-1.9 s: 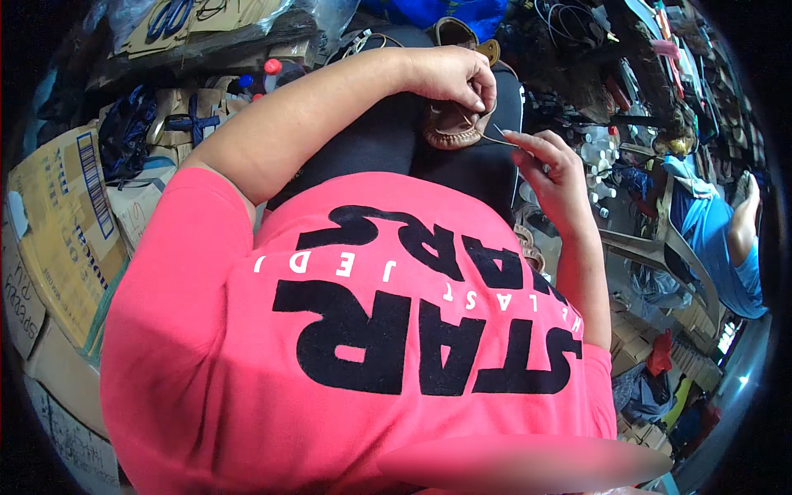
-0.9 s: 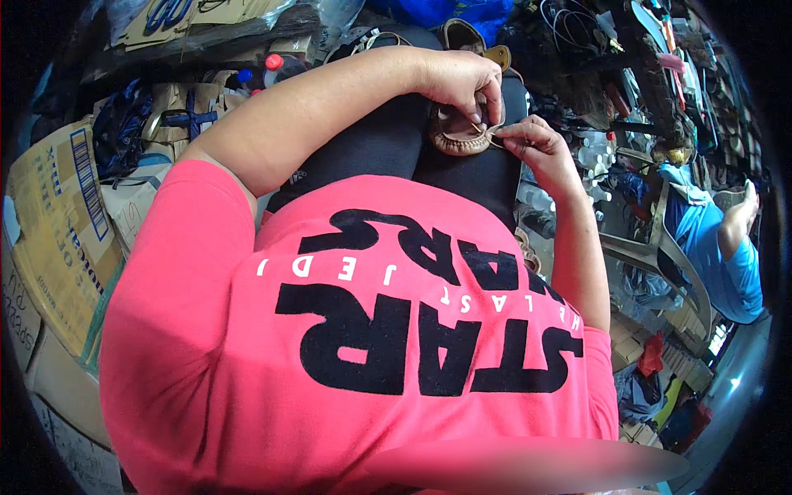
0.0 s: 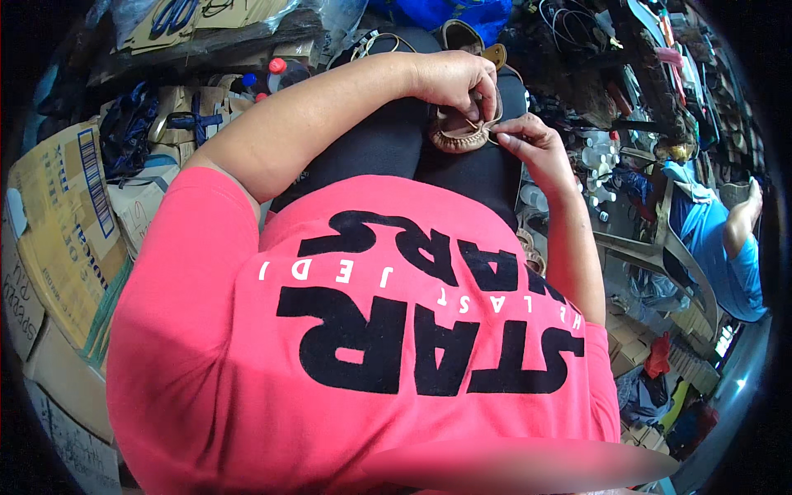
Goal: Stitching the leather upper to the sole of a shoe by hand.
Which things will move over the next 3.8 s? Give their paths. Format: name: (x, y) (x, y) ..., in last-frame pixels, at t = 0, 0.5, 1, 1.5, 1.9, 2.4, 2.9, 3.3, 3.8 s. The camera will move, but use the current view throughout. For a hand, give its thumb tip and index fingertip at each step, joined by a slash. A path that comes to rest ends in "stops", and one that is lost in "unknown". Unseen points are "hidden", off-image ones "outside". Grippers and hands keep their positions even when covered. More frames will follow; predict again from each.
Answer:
brown leather moccasin shoe: (460, 111) (467, 90) (468, 90) (467, 91) (468, 90) stops
tan stitching cord: (483, 129) (463, 122) (473, 125) (472, 127) (473, 130) (472, 127) (472, 128) (474, 124) (479, 129)
left hand: (468, 121)/(486, 121) (422, 110)/(445, 105) (444, 111)/(460, 111) (445, 115)/(459, 116) (446, 121)/(457, 120) (437, 118)/(454, 119) (443, 117)/(452, 116) (460, 125)/(459, 112) (455, 116)/(454, 110)
right hand: (499, 138)/(494, 129) (498, 155)/(487, 134) (514, 149)/(492, 128) (511, 150)/(488, 129) (509, 152)/(487, 130) (507, 152)/(489, 129) (496, 145)/(486, 126) (489, 135)/(485, 122) (501, 133)/(506, 132)

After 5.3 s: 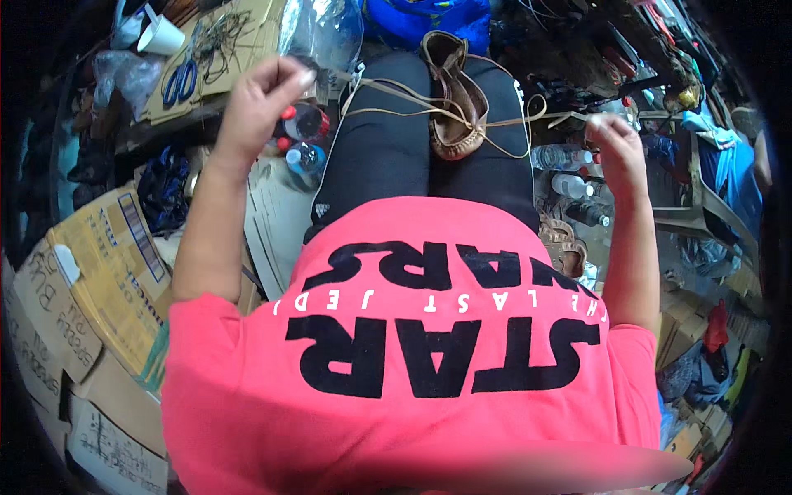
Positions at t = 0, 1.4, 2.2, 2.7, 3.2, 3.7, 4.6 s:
brown leather moccasin shoe: (455, 98) (454, 120) (460, 117) (451, 118) (448, 99) (450, 99) (447, 79)
tan stitching cord: (474, 125) (487, 123) (479, 137) (431, 48) (469, 138) (477, 128) (459, 116)
metal sewing needle: (582, 116) (493, 122) hidden hidden hidden hidden hidden
left hand: (309, 86)/(311, 84) (470, 120)/(472, 112) (462, 137)/(478, 135) (465, 124)/(470, 107) (353, 83)/(354, 86) (335, 38)/(341, 64) (407, 43)/(393, 39)
right hand: (589, 123)/(584, 122) (508, 124)/(499, 115) (506, 142)/(487, 137) (485, 139)/(478, 132) (644, 154)/(631, 150) (580, 197)/(586, 209) (485, 116)/(496, 101)

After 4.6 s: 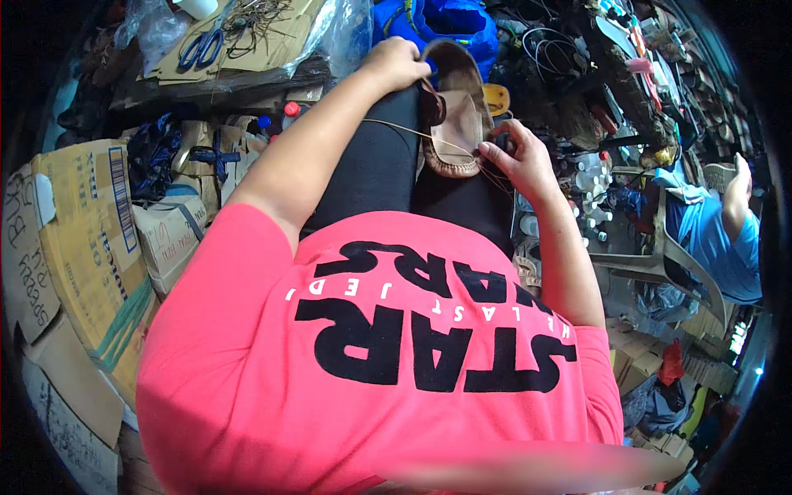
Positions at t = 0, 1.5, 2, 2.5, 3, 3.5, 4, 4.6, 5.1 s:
brown leather moccasin shoe: (454, 111) (464, 124) (462, 136) (460, 137) (462, 137) (461, 135) (466, 125) stops
tan stitching cord: (458, 147) (485, 165) (476, 160) (475, 160) (479, 162) (475, 159) (470, 157) (472, 159) (477, 162)
left hand: (425, 71)/(411, 64) (490, 150)/(487, 143) (482, 151)/(489, 151) (478, 152)/(487, 153) (471, 156)/(487, 157) (459, 145)/(485, 145) (435, 149)/(441, 145) (446, 149)/(457, 148) (450, 156)/(460, 155)
right hand: (482, 151)/(494, 140) (486, 172)/(490, 173) (516, 186)/(508, 170) (506, 182)/(497, 169) (504, 180)/(494, 166) (490, 170)/(487, 161) (507, 192)/(485, 166) (510, 181)/(485, 160) (498, 180)/(483, 158)

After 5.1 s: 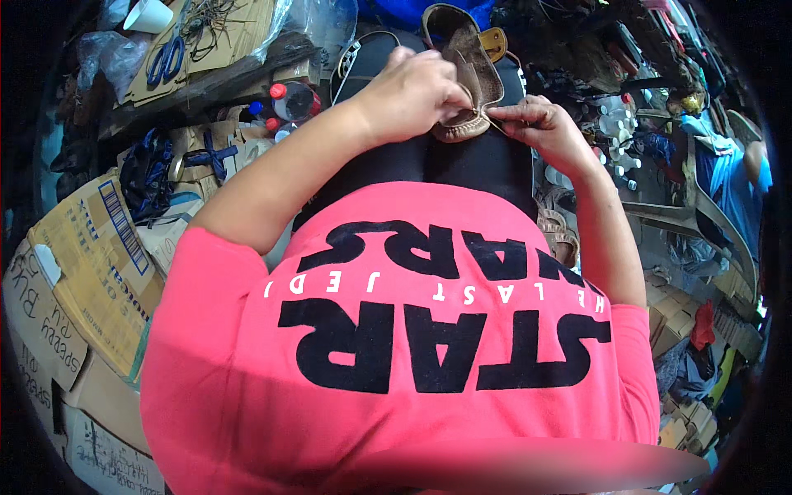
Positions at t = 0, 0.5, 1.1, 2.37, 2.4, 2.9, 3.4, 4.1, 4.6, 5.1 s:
brown leather moccasin shoe: (469, 75) (470, 72) (472, 75) (459, 86) (459, 86) (459, 86) (461, 93) (464, 80) stops
metal sewing needle: hidden hidden (507, 115) (539, 90) (538, 91) (516, 101) (498, 110) hidden hidden hidden
left hand: (452, 113)/(463, 110) (466, 110)/(464, 100) (457, 108)/(456, 102) (422, 35)/(435, 42) (447, 57)/(456, 70) (176, 73)/(168, 70) (475, 106)/(481, 97) (466, 119)/(487, 117) (454, 105)/(459, 82) outside/(380, 21)
right hand: (511, 132)/(491, 110) (494, 117)/(489, 107) (515, 130)/(520, 123) (609, 66)/(592, 63) (604, 66)/(585, 67) (619, 212)/(619, 209) (519, 111)/(511, 102) (516, 131)/(497, 121) (516, 127)/(513, 123) (558, 179)/(565, 190)

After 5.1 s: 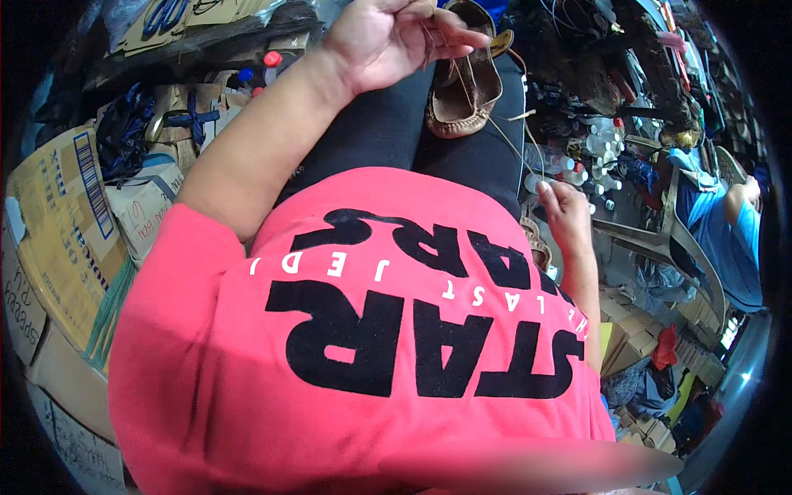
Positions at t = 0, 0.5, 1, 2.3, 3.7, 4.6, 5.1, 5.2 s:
tan stitching cord: (481, 113) (485, 114) (461, 114) (480, 113) stops
left hand: outside/(402, 1) (433, 26)/(433, 28) (489, 104)/(488, 90) (484, 103)/(495, 105) (460, 49)/(475, 46) (449, 101)/(456, 99) stops
right hand: (544, 188)/(548, 200) (585, 163)/(588, 146) (504, 140)/(520, 144) (521, 128)/(511, 117) (496, 123)/(491, 109) (518, 129)/(494, 112) (510, 127)/(490, 111) (509, 129)/(489, 110)

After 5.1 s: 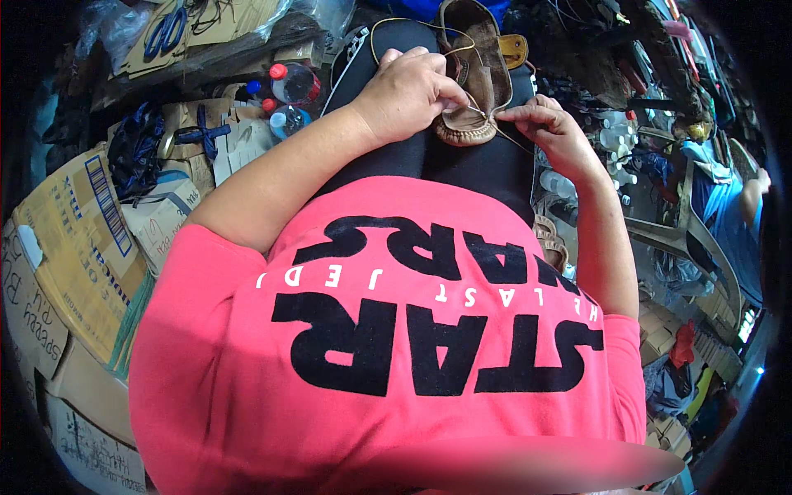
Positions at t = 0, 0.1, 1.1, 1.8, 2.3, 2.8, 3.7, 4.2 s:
tan stitching cord: (484, 114) (484, 115) (484, 113) (484, 115) (499, 120) (518, 113) (489, 114) (479, 111)
metal sewing needle: (475, 109) hidden hidden hidden hidden (524, 118) (414, 65) hidden
left hand: (451, 105)/(462, 104) (454, 105)/(465, 103) (462, 115)/(462, 109) (468, 115)/(470, 109) (469, 113)/(468, 110) (500, 119)/(472, 115) (393, 73)/(388, 72) (353, 102)/(344, 91)
right hand: (520, 129)/(499, 113) (519, 131)/(497, 113) (510, 133)/(497, 113) (498, 125)/(500, 120) (537, 141)/(541, 134) (555, 101)/(560, 94) (597, 114)/(587, 109) (558, 175)/(567, 174)

